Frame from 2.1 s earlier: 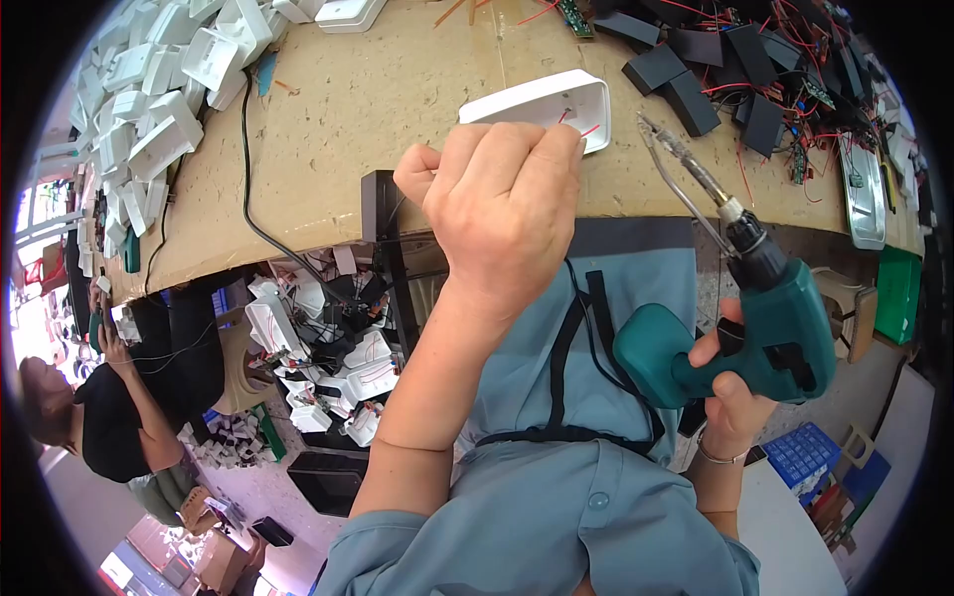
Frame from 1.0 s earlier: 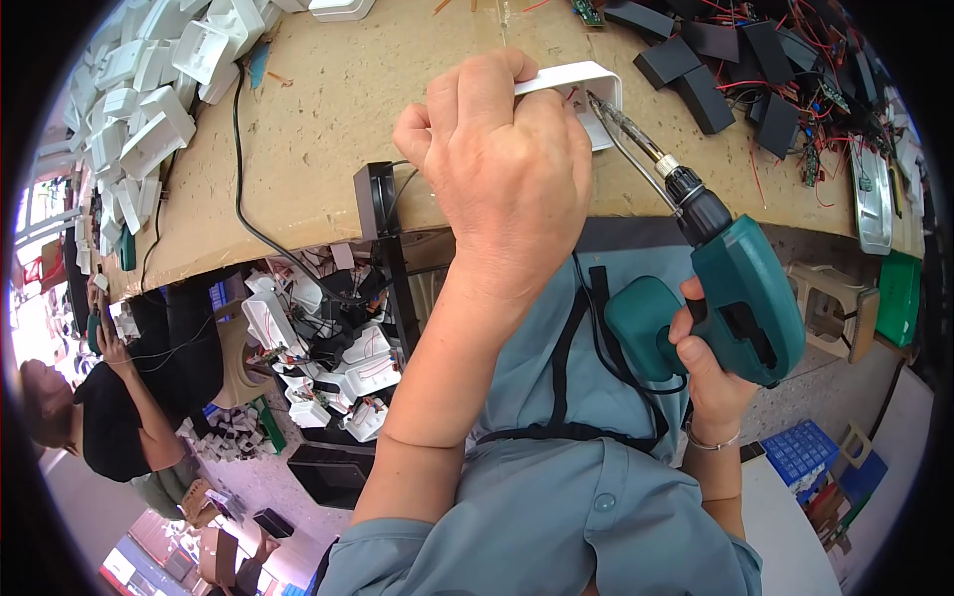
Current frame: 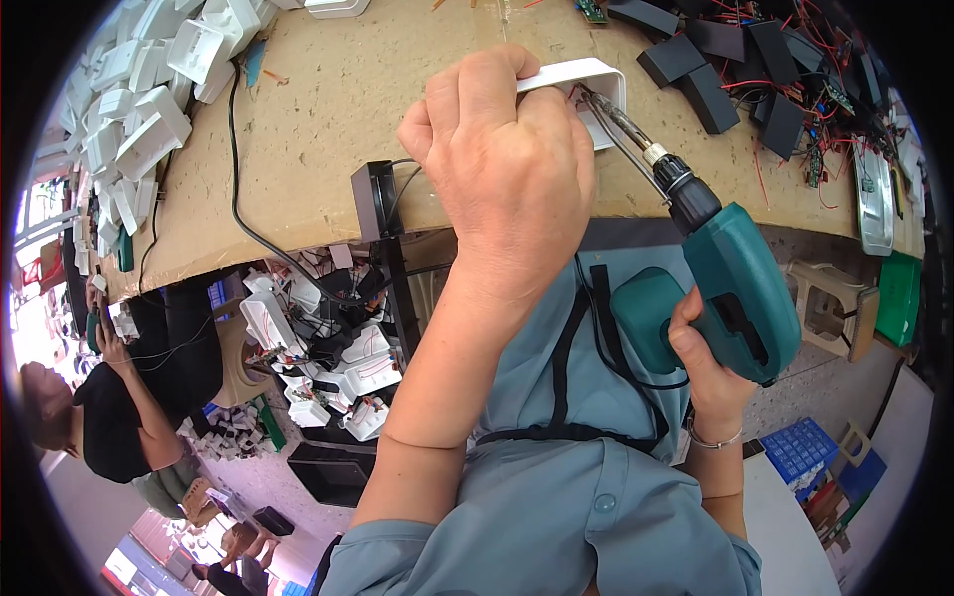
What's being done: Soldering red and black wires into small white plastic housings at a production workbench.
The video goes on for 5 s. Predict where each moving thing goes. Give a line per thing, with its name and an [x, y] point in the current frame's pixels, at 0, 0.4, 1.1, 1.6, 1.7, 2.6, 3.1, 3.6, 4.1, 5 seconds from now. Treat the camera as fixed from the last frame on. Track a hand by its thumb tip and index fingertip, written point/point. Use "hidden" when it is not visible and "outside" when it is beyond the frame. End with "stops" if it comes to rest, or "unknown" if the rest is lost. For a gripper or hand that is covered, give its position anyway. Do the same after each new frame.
teal soldering gun: [733, 286] [731, 288] [734, 291] [738, 289] [739, 293] [770, 331] [780, 322] [781, 320] [790, 322] [803, 330]
white plastic housing: [563, 92] [562, 93] [560, 93] [559, 95] [559, 95] [558, 98] [519, 93] [267, 66] stops
white plastic housing: hidden hidden hidden hidden hidden hidden hidden [182, 53] [173, 44] [521, 108]
wired circuit board with black box: [374, 200] [371, 202] [365, 205] [364, 207] [364, 208] [363, 213] [311, 221] [195, 189] stops
right hand: [668, 335]/[687, 288] [667, 331]/[694, 293] [667, 336]/[694, 286] [671, 334]/[712, 283] [669, 338]/[704, 295] [693, 377]/[743, 295] [723, 359]/[767, 287] [724, 351]/[769, 281] [735, 352]/[780, 287] [753, 354]/[791, 295]

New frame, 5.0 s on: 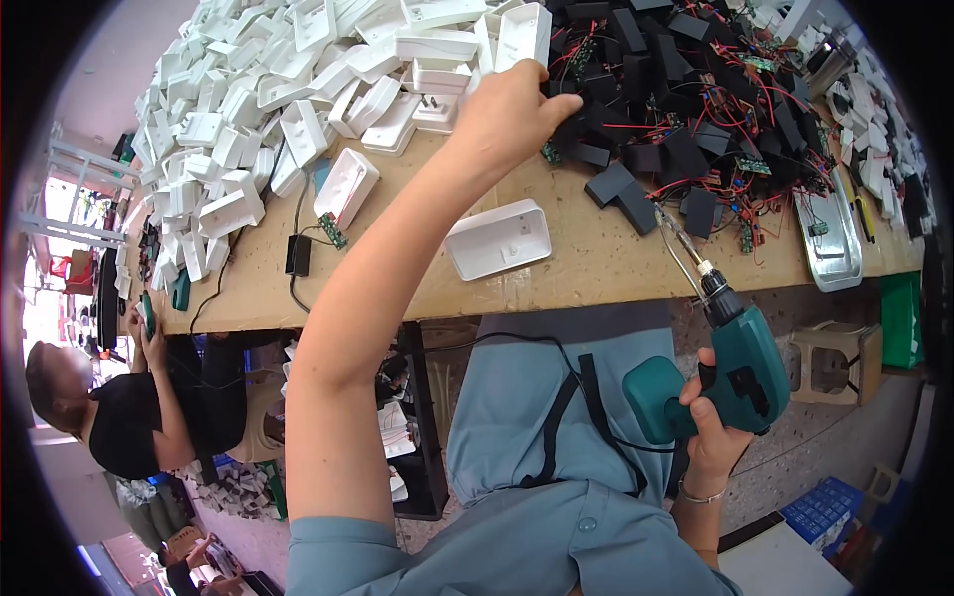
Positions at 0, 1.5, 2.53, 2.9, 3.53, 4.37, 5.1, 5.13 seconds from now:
teal soldering gun: [742, 370] [723, 354] [626, 263] [607, 262] [771, 372] [702, 221] stops
wired circuit board with black box: [555, 149] [416, 192] [365, 299] [371, 308] [371, 301] [374, 314] [375, 305] [375, 304]
left hand: [559, 99]/[539, 82] [400, 183]/[409, 181] [495, 298]/[505, 287] [499, 306]/[508, 297] [496, 306]/[499, 304] [506, 318]/[510, 310] [501, 314]/[502, 309] [500, 313]/[502, 307]
right hand: [695, 397]/[729, 345] [676, 392]/[710, 330] [618, 332]/[583, 243] [598, 322]/[562, 252] [668, 360]/[711, 270] [614, 369]/[607, 347] [539, 309]/[541, 298] [541, 307]/[540, 297]

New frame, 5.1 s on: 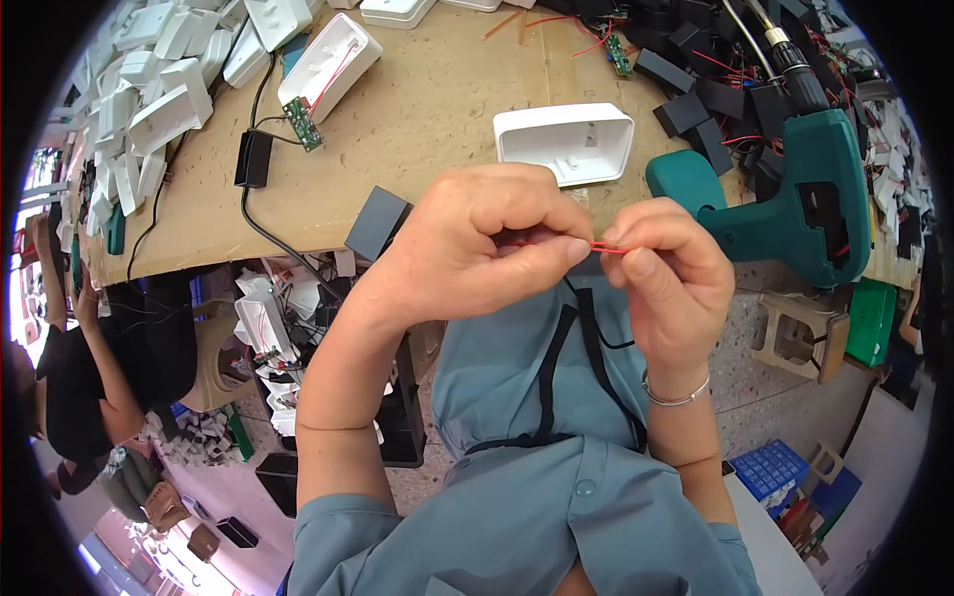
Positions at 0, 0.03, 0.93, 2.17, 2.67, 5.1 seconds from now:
teal soldering gun: [812, 201] [812, 201] [812, 201] [812, 201] [812, 201] [705, 322]
wired circuit board with black box: [379, 223] [379, 223] [359, 222] [366, 220] [373, 237] hidden
left hand: [571, 249]/[573, 242] [571, 247]/[574, 240] [550, 216]/[563, 187] [557, 234]/[561, 227] [581, 214]/[579, 202] unknown
right hand: [624, 250]/[627, 235] [628, 248]/[627, 235] [713, 321]/[714, 306] [641, 248]/[630, 233] [730, 279]/[775, 250] [636, 380]/[661, 328]

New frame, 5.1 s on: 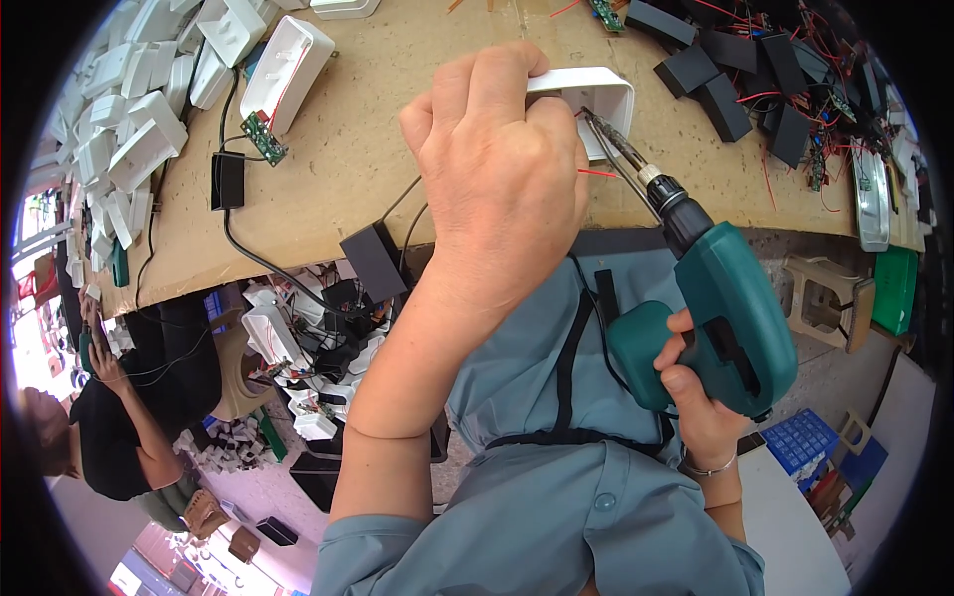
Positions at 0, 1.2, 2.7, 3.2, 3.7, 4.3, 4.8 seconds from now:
teal soldering gun: [730, 313] hidden [729, 138] [717, 121] [813, 358] [741, 334] [737, 311]

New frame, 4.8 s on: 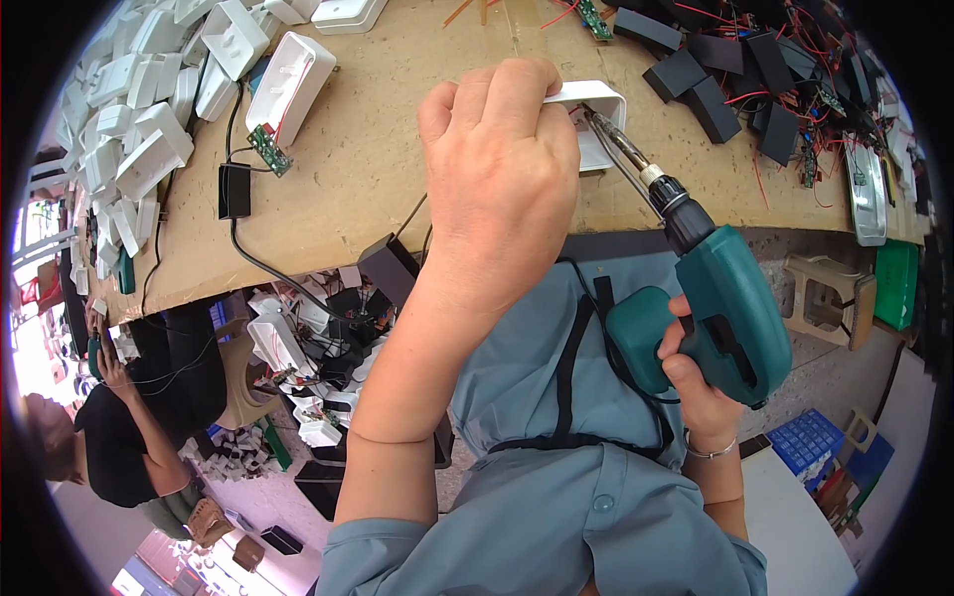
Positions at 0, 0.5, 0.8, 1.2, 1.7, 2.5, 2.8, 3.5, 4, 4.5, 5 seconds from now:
teal soldering gun: [730, 308] [730, 305] [725, 306] [726, 310] [728, 310] [737, 334] [766, 350] [782, 337] [783, 330] [788, 319] [801, 312]
white plastic housing: [569, 119] [569, 120] [569, 119] [569, 118] [568, 118] [566, 119] [561, 118] [152, 186] [256, 98] [248, 106] [248, 106]
white plastic housing: [152, 158] [152, 158] [152, 158] [152, 158] [152, 158] [152, 158] [152, 158] [152, 158] [152, 158] [138, 193] [500, 81]
wired circuit board with black box: [389, 268] [390, 268] [392, 269] [400, 272] hidden hidden hidden [232, 287] [231, 88] [234, 193] [234, 193]
right hand: [656, 369]/[684, 295] [652, 369]/[678, 311] [654, 359]/[682, 310] [649, 378]/[685, 296] [650, 376]/[688, 288] [656, 393]/[695, 303] [684, 408]/[724, 310] [731, 385]/[766, 293] [732, 375]/[768, 289] [737, 363]/[769, 278] [756, 356]/[786, 275]

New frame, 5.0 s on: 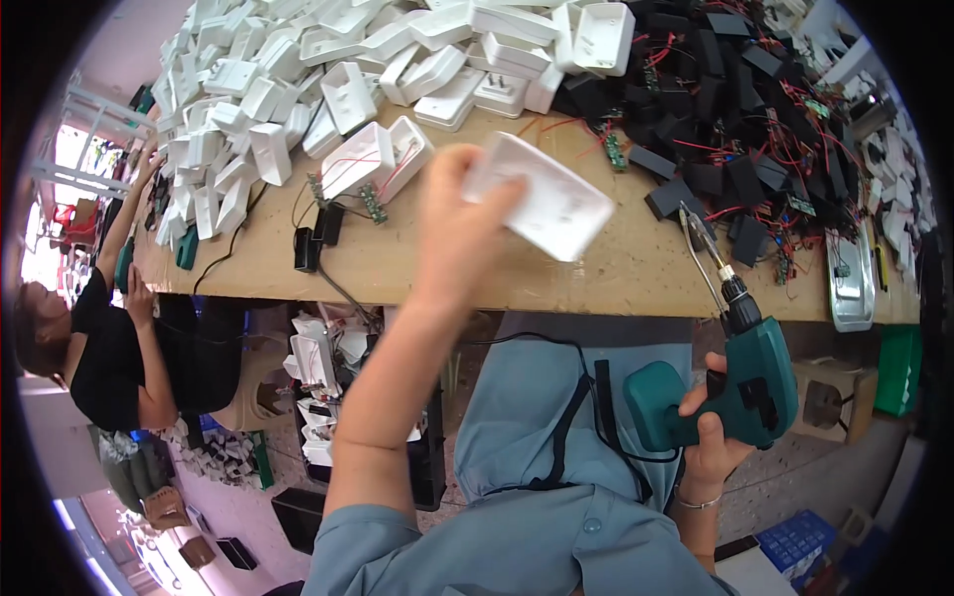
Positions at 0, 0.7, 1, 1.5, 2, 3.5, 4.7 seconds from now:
teal soldering gun: [753, 380] [767, 392] [772, 400] [765, 390] [758, 389] [750, 416] [705, 382]
white plastic housing: [540, 197] [583, 234] [583, 234] [583, 234] [583, 234] [583, 234] [596, 226]
wired circuit board with black box: [613, 149] [613, 149] [610, 149] [445, 131] [451, 180] [474, 241] [481, 235]
tangle of wired circuit boards: hidden hidden [630, 112] [543, 150] [537, 175] stops
left hand: [507, 182]/[480, 154] [563, 146]/[553, 132] [583, 134]/[577, 133] [389, 77]/[407, 79] [439, 143]/[436, 114] [586, 271]/[586, 269] [594, 240]/[590, 235]
right hand: [708, 413]/[745, 352] [721, 424]/[751, 365] [725, 426]/[758, 369] [719, 418]/[750, 360] [712, 424]/[744, 354] [696, 453]/[730, 381] [646, 422]/[681, 364]

